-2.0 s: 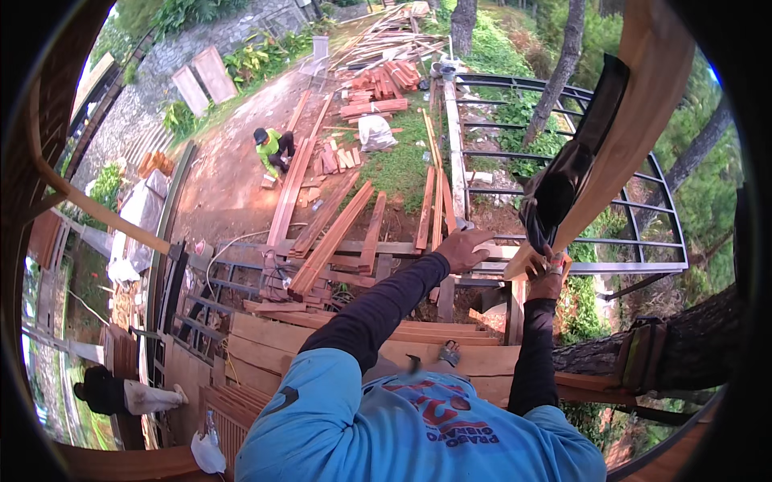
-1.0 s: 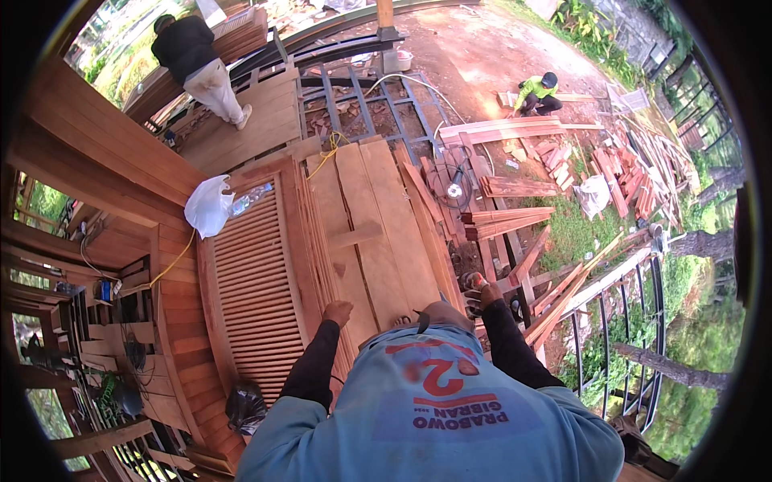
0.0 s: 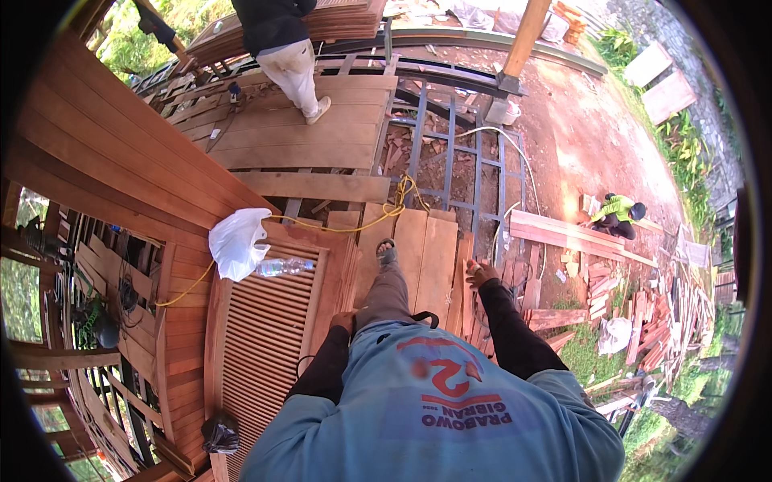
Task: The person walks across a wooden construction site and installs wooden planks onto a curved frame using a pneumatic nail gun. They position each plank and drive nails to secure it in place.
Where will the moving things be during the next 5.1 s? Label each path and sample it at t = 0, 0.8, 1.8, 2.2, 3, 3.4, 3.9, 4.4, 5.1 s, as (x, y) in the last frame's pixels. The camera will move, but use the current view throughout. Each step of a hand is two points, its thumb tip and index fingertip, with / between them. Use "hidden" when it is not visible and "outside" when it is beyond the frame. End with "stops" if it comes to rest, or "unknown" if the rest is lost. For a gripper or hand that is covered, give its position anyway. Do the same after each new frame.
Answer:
small white glue bottle with red label: (461, 318) (437, 174) (264, 105) (238, 96) (204, 86) (183, 102) (164, 101) (149, 100) (140, 119)
left hand: (356, 316)/(355, 317) (320, 212)/(324, 218) (267, 157)/(268, 163) (204, 145)/(206, 150) (180, 135)/(184, 138) (155, 146)/(156, 150) (137, 136)/(138, 140) (131, 140)/(132, 144) (108, 155)/(110, 158)
right hand: (472, 266)/(467, 265) (428, 169)/(436, 177) (265, 104)/(264, 107) (236, 95)/(238, 98) (200, 89)/(202, 90) (179, 104)/(184, 104) (180, 100)/(184, 101) (146, 102)/(150, 103) (138, 121)/(141, 121)

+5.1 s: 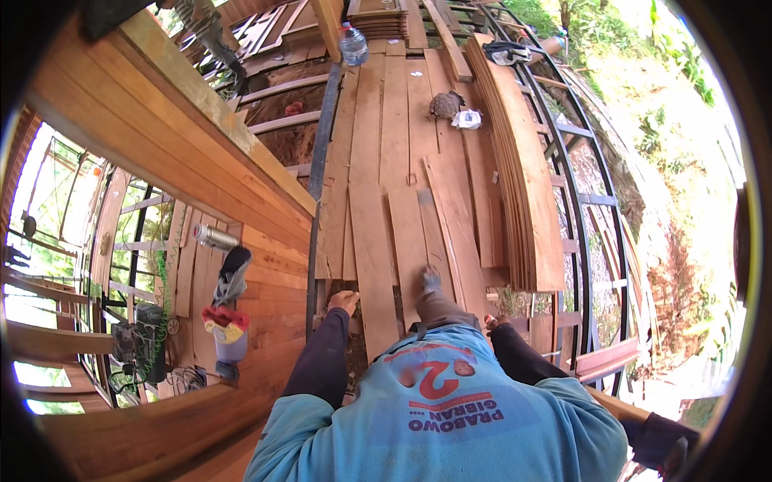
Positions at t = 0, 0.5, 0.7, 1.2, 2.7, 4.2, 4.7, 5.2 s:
small white glue bottle with red label: (490, 321) (461, 189) (423, 138) (398, 127) (302, 67) (235, 90) (195, 108) (199, 111)
left hand: (356, 295)/(352, 295) (341, 239)/(338, 244) (335, 231)/(332, 233) (303, 160)/(299, 165) (253, 111)/(254, 118) (203, 118)/(206, 124) (188, 137)/(191, 142) (168, 154)/(171, 159)
right hand: (483, 319)/(486, 321) (462, 187)/(466, 192) (422, 139)/(422, 140) (390, 133)/(397, 132) (297, 69)/(301, 70) (233, 87)/(239, 87) (194, 105)/(200, 105) (196, 112)/(200, 112)

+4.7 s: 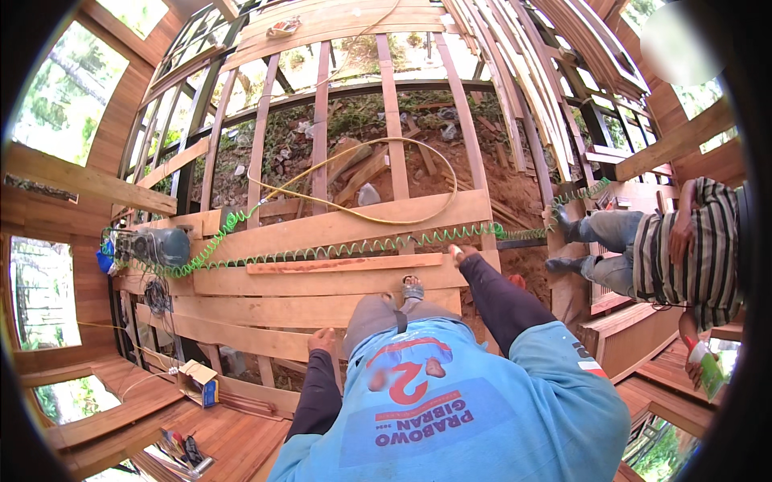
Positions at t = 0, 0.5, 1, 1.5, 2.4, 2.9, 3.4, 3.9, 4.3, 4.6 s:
small white glue bottle with red label: (455, 251) (455, 249) (456, 215) (468, 105) (453, 61) (460, 73) (433, 17) (428, 8) outside outside
left hand: (338, 326)/(335, 325) (312, 274)/(310, 275) (330, 203)/(328, 209) (348, 129)/(343, 135) (357, 54)/(352, 62) (354, 46)/(351, 53) (352, 32)/(348, 40) (351, 9)/(348, 15) (342, 2)/(343, 9) outside
right hand: (459, 252)/(463, 257) (451, 244)/(455, 250) (451, 213)/(459, 223) (467, 106)/(466, 106) (452, 58)/(450, 62) (455, 71)/(457, 76) (433, 16)/(431, 18) (426, 9)/(427, 11) (411, 3)/(414, 5) outside

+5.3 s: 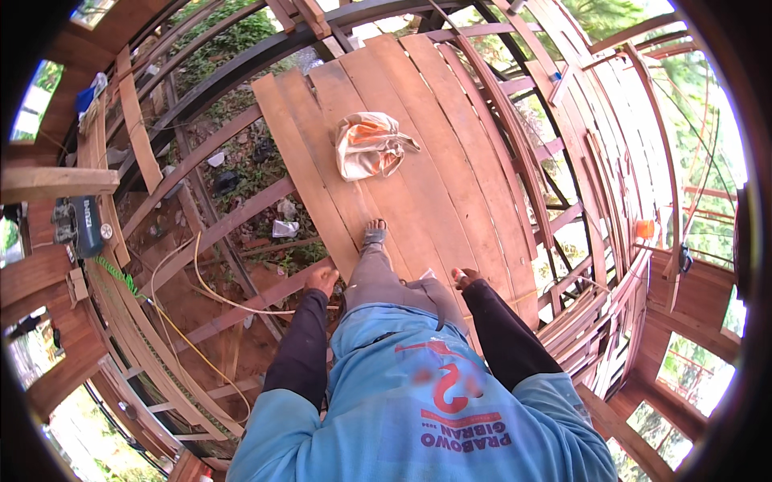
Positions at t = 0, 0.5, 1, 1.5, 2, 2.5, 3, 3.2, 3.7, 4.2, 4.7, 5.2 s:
small white glue bottle with red label: (458, 276) (470, 279) (505, 271) (528, 274) (551, 242) (526, 257) (533, 253) (536, 252) (544, 247) (540, 251) (526, 244) (494, 314)
left hand: (337, 274)/(333, 274) (358, 252)/(350, 253) (391, 225)/(383, 227) (451, 208)/(437, 205) (465, 180)/(450, 178) (449, 170)/(435, 151) (477, 131)/(457, 107) (485, 127)/(467, 103) (479, 164)/(457, 148) (464, 172)/(439, 156) (457, 166)/(448, 161) (503, 164)/(494, 153)
right hand: (452, 273)/(455, 273) (466, 273)/(467, 275) (502, 267)/(501, 267) (527, 264)/(523, 271) (550, 237)/(547, 238) (526, 252)/(522, 258) (530, 216)/(529, 220) (533, 218)/(532, 219) (544, 243)/(539, 247) (538, 244)/(534, 248) (524, 247)/(523, 244) (499, 301)/(489, 306)

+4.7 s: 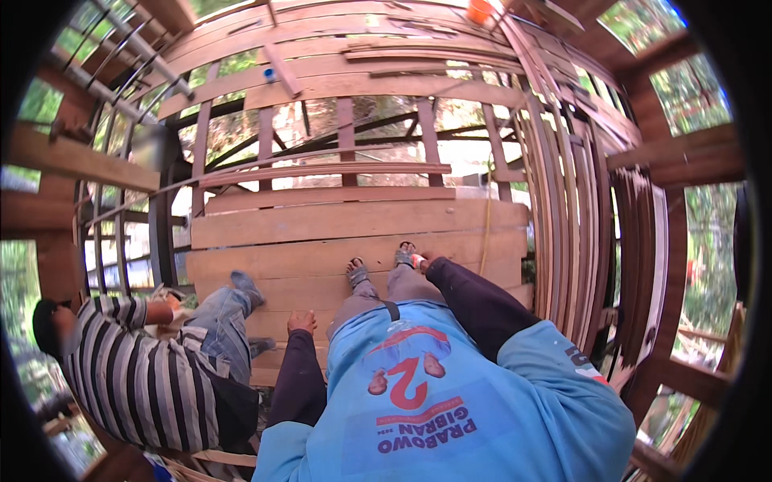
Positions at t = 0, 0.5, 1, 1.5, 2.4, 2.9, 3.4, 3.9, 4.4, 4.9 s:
small white glue bottle with red label: (417, 260) (472, 309) (508, 241) (503, 258) (537, 127) (534, 138) (578, 114) (580, 127) (602, 113) (607, 108)
left hand: (308, 314)/(303, 313) (320, 266)/(309, 261) (384, 203)/(370, 201) (410, 178)/(393, 175) (450, 37)/(441, 38) (531, 24)/(525, 25) (568, 23)/(565, 20) (563, 27)/(559, 19) (569, 33)/(563, 21) (571, 36)/(558, 22)
right hand: (418, 269)/(417, 262) (463, 300)/(463, 308) (510, 243)/(508, 241) (502, 253)/(499, 261) (538, 121)/(534, 124) (534, 130)/(529, 137) (582, 115)/(577, 113) (580, 122)/(575, 124) (605, 112)/(600, 112) (607, 103)/(605, 107)

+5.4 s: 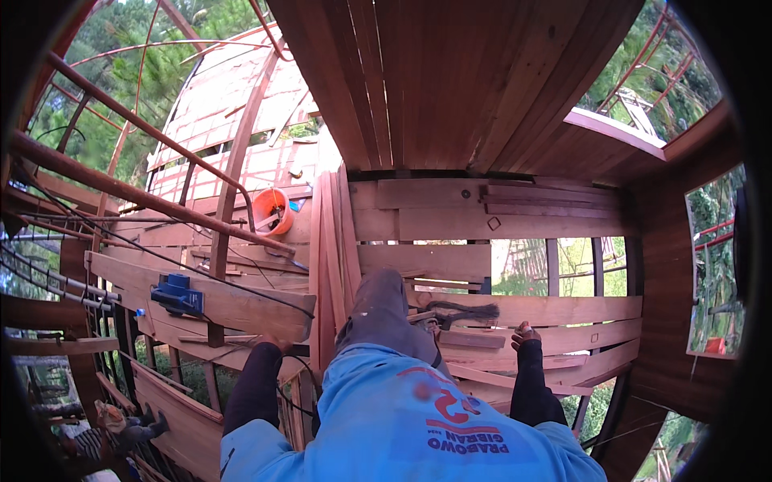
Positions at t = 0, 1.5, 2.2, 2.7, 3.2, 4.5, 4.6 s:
small white glue bottle with red label: (525, 329) (300, 63) (305, 76) (272, 90) (274, 103) (327, 101) (327, 101)
left hand: (293, 345)/(277, 336) (242, 132)/(237, 138) (241, 132)/(239, 139) (243, 155)/(240, 170) (242, 160)/(242, 174) (240, 87)/(241, 90) (242, 76)/(243, 78)
right hand: (525, 322)/(520, 326) (296, 60)/(295, 66) (302, 77)/(295, 69) (266, 90)/(270, 90) (271, 103)/(272, 103) (329, 97)/(332, 100) (329, 97)/(332, 100)

